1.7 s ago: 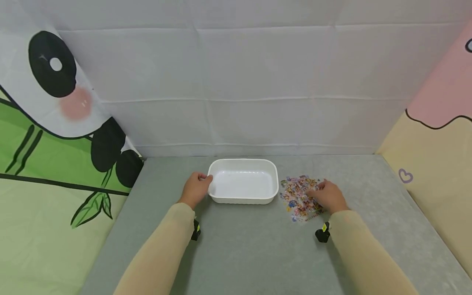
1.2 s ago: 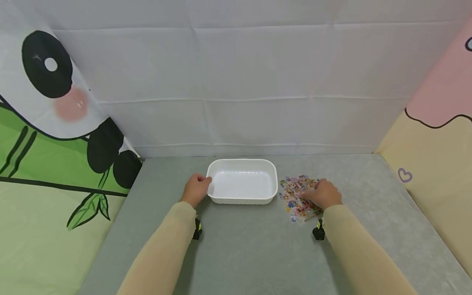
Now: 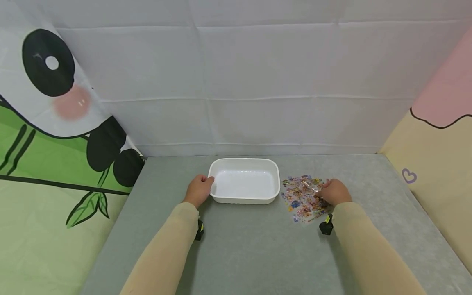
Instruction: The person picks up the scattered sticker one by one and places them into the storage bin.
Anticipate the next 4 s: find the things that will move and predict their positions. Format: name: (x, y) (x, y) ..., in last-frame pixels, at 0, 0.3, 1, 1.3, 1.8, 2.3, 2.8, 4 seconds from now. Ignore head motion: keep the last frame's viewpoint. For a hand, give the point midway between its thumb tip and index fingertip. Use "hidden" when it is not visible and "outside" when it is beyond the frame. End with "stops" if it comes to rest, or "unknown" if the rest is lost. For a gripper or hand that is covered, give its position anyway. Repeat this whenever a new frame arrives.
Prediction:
clear sticker sheet with small orange cartoon figures: (308, 195) (312, 194) (314, 176) (303, 169) (283, 170) (264, 177) (257, 181) (232, 189)
right hand: (313, 194) (319, 189) (319, 170) (309, 165) (290, 167) (272, 173) (264, 173) (262, 176)

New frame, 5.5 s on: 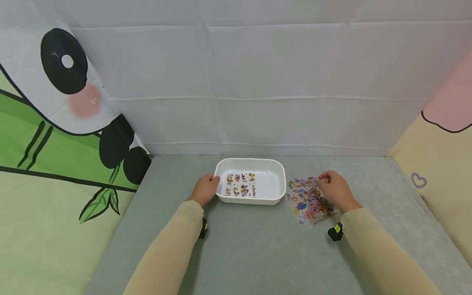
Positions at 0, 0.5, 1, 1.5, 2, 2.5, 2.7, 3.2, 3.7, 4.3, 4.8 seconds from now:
clear sticker sheet with blue and pink cartoons: (312, 199) (312, 199) (312, 198) (310, 197) (309, 197) (310, 192) (311, 187) (314, 176) (306, 167) (285, 173) (272, 175)
right hand: (311, 179) (314, 185) (305, 191) (305, 194) (310, 186) (315, 178) (317, 174) (321, 164) (315, 156) (292, 159) (277, 161)

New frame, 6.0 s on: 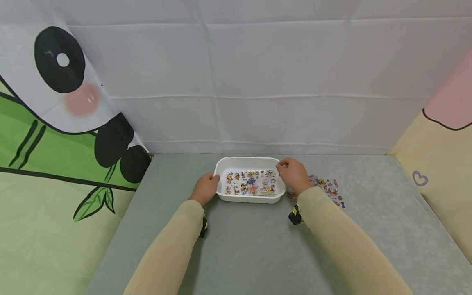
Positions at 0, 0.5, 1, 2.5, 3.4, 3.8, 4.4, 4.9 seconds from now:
clear sticker sheet with blue and pink cartoons: (261, 183) (248, 183) stops
clear sticker sheet with pastel blue and yellow designs: (307, 201) (307, 201) (307, 201) (308, 200) (308, 199) (308, 198) (307, 193) (309, 187)
right hand: (271, 166) (277, 167) (286, 171) (302, 188) (303, 189) (303, 189) (313, 179) (319, 172)

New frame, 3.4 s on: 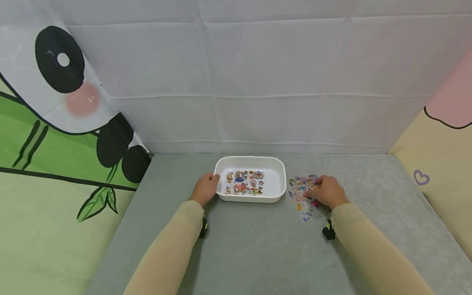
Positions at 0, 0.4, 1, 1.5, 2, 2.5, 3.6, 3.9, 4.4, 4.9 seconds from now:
clear sticker sheet with pastel blue and yellow designs: (308, 198) (308, 197) (307, 192) (309, 186) (305, 175) (289, 174) (262, 179) (261, 181) (257, 182) (244, 182)
right hand: (303, 188) (303, 188) (313, 179) (319, 172) (315, 164) (298, 163) (268, 163) (264, 164) (266, 163) (270, 165)

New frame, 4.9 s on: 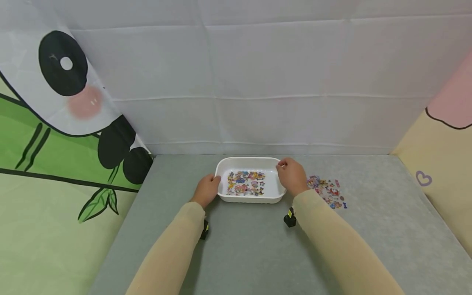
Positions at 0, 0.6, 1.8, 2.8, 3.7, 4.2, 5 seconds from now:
clear sticker sheet with bright pink character: (315, 194) (315, 194) (315, 194) (315, 194) (310, 195) (309, 192) (310, 185)
right hand: (272, 165) (280, 167) (313, 174) (312, 187) (310, 191) (314, 184) (316, 173)

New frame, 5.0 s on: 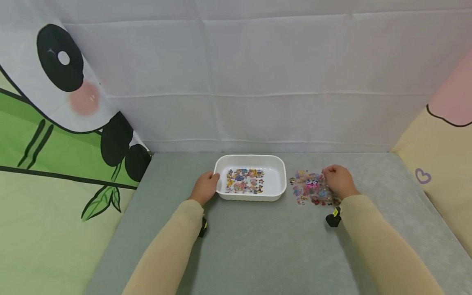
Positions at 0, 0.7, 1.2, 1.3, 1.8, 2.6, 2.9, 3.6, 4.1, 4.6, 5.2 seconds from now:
clear sticker sheet with bright pink character: (310, 183) (311, 170) (299, 171) (293, 173) (281, 175) (268, 175) (264, 175) (262, 176) (261, 181) (260, 181) (245, 182)
right hand: (316, 171) (317, 164) (304, 164) (300, 166) (288, 167) (272, 162) (268, 162) (265, 160) (262, 163) (265, 162) (272, 161)

